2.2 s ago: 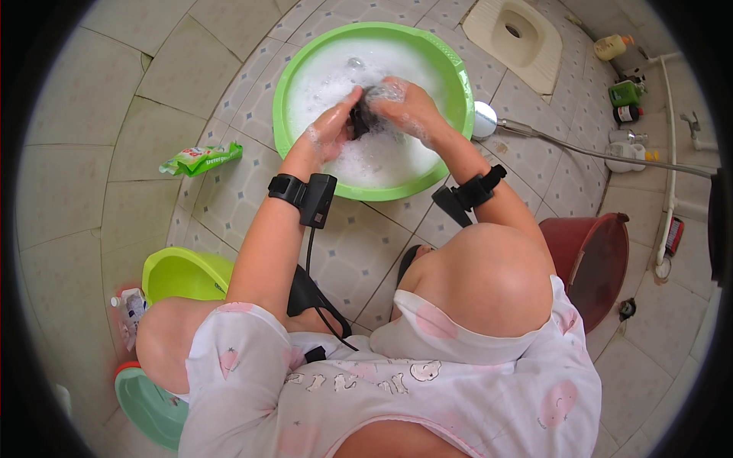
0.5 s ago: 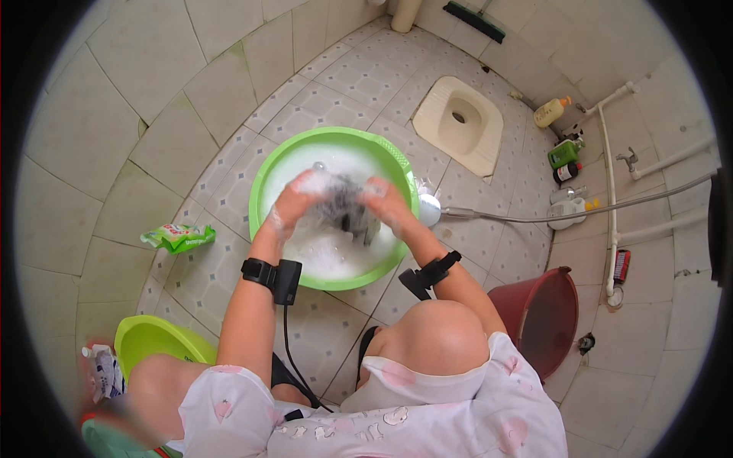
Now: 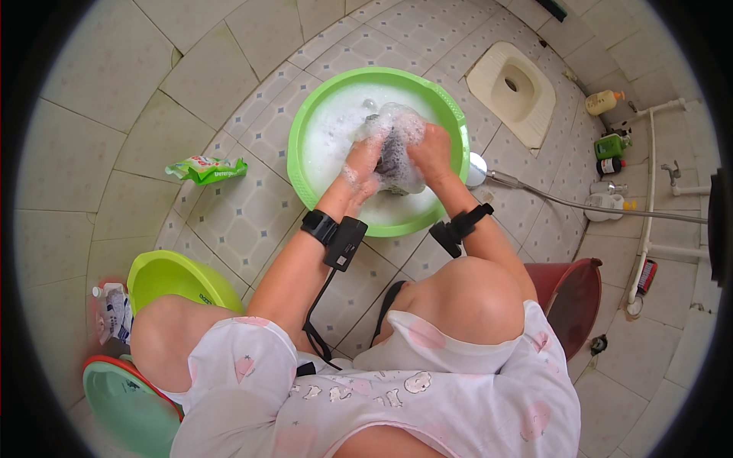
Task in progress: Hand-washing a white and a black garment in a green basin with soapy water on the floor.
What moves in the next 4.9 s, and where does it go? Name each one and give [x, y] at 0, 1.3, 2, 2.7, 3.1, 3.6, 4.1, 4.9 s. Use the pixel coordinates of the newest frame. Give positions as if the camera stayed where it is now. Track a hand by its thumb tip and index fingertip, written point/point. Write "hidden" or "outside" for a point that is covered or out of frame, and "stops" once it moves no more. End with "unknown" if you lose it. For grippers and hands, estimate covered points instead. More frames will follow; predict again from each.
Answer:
black garment: [393, 155] [384, 164] [400, 159] [388, 171] [390, 137] [389, 143] [413, 173] [375, 139]
left hand: [380, 122]/[397, 123] [379, 123]/[395, 128] [398, 119]/[398, 114] [374, 179]/[379, 160] [381, 108]/[402, 121] [373, 134]/[392, 136] [432, 140]/[423, 157] [378, 138]/[387, 139]
right hand: [396, 143]/[400, 130] [373, 149]/[384, 141] [415, 125]/[419, 130] [406, 183]/[400, 161] [392, 134]/[395, 117] [354, 158]/[365, 154] [427, 126]/[406, 132] [373, 147]/[380, 137]

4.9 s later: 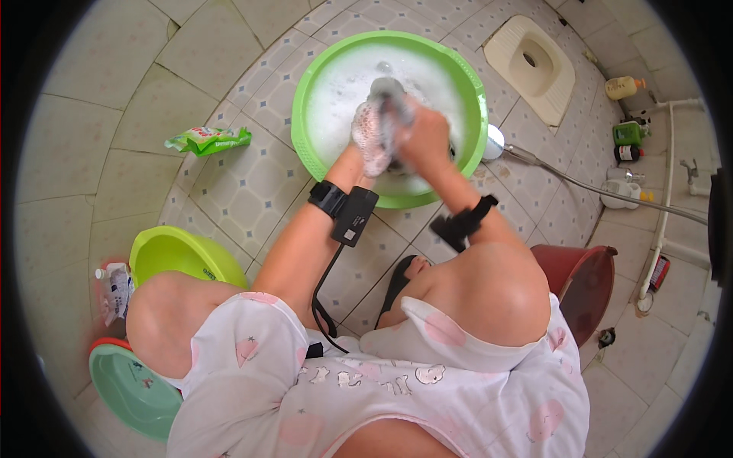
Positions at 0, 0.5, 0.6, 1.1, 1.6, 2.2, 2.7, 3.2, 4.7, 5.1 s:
black garment: [391, 105] [412, 104] [408, 109] [411, 128] [416, 132] [400, 85] [392, 105] [429, 81] [411, 147] [396, 137]
left hand: [393, 104]/[403, 106] [398, 90]/[411, 97] [394, 100]/[406, 104] [413, 88]/[414, 85] [405, 118]/[395, 122] [385, 88]/[389, 78] [404, 142]/[393, 133] [393, 79]/[395, 54] [398, 142]/[397, 139] [383, 122]/[377, 117]
right hand: [387, 114]/[396, 104] [381, 120]/[384, 120] [372, 126]/[378, 125] [429, 99]/[432, 102] [408, 135]/[416, 135] [420, 115]/[426, 91] [412, 164]/[416, 143] [437, 106]/[446, 84] [424, 160]/[428, 143] [422, 162]/[429, 145]

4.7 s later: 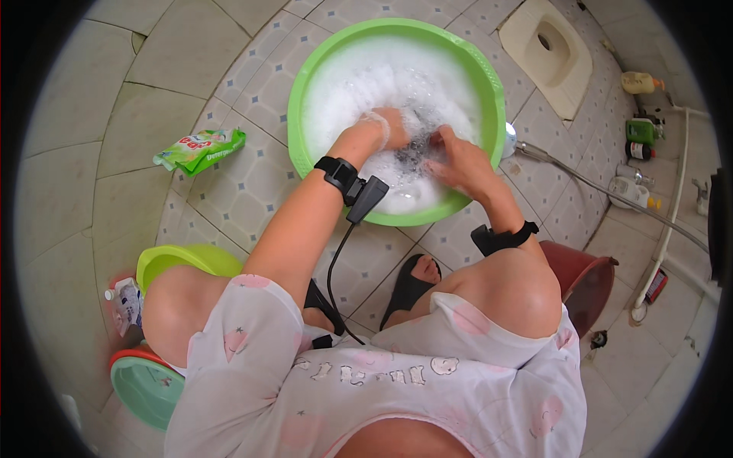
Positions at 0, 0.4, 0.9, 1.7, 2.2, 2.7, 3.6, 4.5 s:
black garment: [416, 140] [398, 128] [384, 217] stops
white garment: hidden hidden [432, 130] [417, 85] [390, 115] [417, 129] [413, 127] [388, 132]
left hand: [403, 136]/[401, 130] [387, 119]/[379, 110] [365, 67]/[372, 60] [424, 39]/[427, 16] [391, 92]/[415, 94] [414, 107]/[430, 101] [404, 103]/[423, 97] [403, 113]/[417, 111]
right hand: [432, 164]/[437, 143] [430, 168]/[437, 146] [426, 144]/[420, 123] [410, 122]/[410, 90] [383, 140]/[393, 107] [409, 104]/[419, 108] [420, 99]/[420, 92] [386, 107]/[394, 116]

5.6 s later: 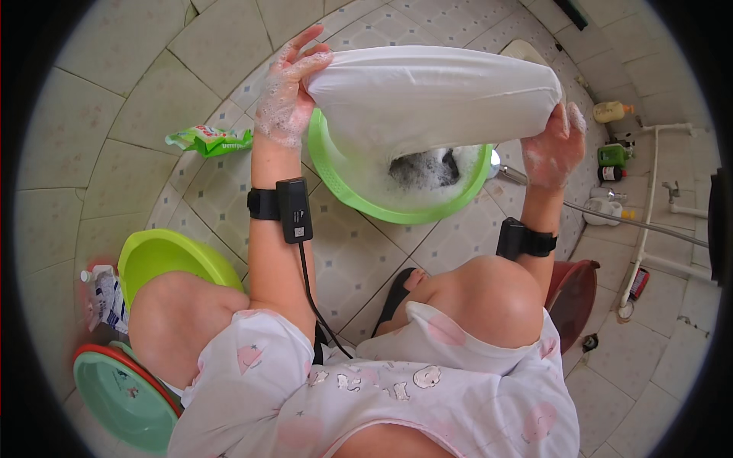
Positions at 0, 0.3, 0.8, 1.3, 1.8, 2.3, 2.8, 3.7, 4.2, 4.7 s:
white garment: [429, 101] [434, 105] [437, 112] [357, 102] [445, 104] [391, 74] [402, 108] [407, 129] [413, 142] [431, 118]
left hand: [329, 58]/[324, 35] [343, 67]/[340, 47] [440, 115]/[437, 115] [297, 25]/[306, 26] [422, 122]/[410, 89] [374, 34]/[395, 28] [338, 47]/[359, 42] [399, 123]/[416, 123] [409, 119]/[429, 122] [417, 116]/[422, 109]
right hand: [575, 111]/[544, 82] [560, 114]/[535, 88] [478, 88]/[445, 78] [440, 137]/[436, 129] [503, 67]/[481, 58] [417, 142]/[415, 130] [492, 109]/[481, 104] [381, 143]/[390, 141] [415, 118]/[416, 112] [460, 100]/[460, 99]

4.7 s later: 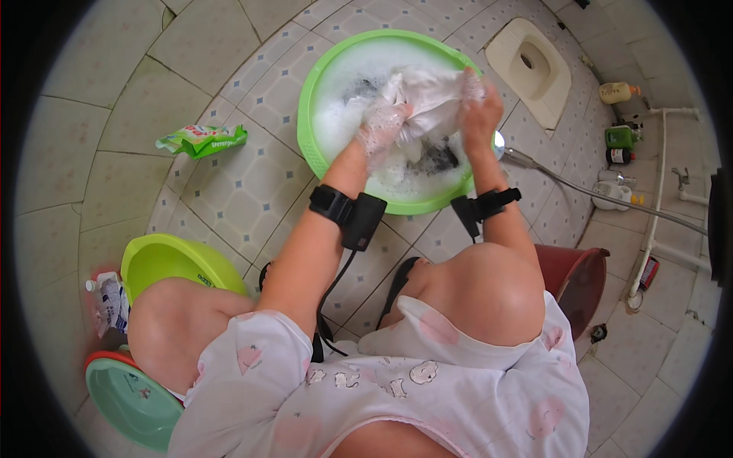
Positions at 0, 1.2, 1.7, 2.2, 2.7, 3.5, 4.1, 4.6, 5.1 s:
white garment: [426, 101] [408, 128] [410, 103] [385, 116] [395, 118] [427, 118] [395, 121] [403, 120] [394, 127]
left hand: [411, 99]/[416, 92] [400, 109]/[412, 112] [438, 103]/[452, 104] [377, 110]/[395, 106] [390, 104]/[410, 104] [446, 116]/[446, 120] [396, 99]/[418, 99] [399, 108]/[413, 104] [388, 97]/[402, 96]
right hand: [457, 80]/[457, 79] [421, 93]/[424, 98] [441, 89]/[431, 68] [388, 133]/[385, 112] [399, 125]/[400, 104] [431, 102]/[429, 92] [392, 115]/[407, 126] [412, 98]/[419, 113] [391, 107]/[399, 97]

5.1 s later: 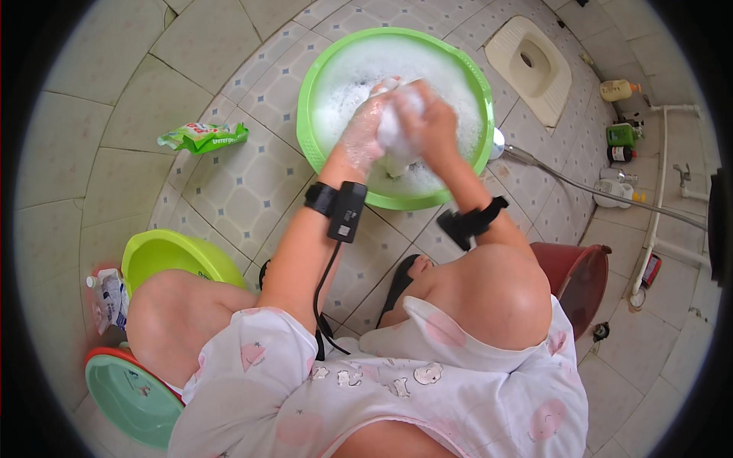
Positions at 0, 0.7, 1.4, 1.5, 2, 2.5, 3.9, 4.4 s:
white garment: [395, 124] [391, 111] [395, 113] [408, 134] [402, 111] [422, 102] [408, 126] [411, 126]
left hand: [390, 95]/[403, 94] [412, 117]/[413, 117] [393, 110]/[402, 111] [406, 106]/[417, 110] [395, 70]/[403, 68] [334, 55]/[332, 45] [382, 152]/[377, 145] [373, 139]/[363, 133]
right hand: [392, 104]/[400, 95] [384, 111]/[385, 114] [381, 113]/[386, 126] [411, 93]/[412, 106] [428, 97]/[418, 104] [534, 95]/[520, 84] [439, 124]/[443, 114] [447, 105]/[450, 99]

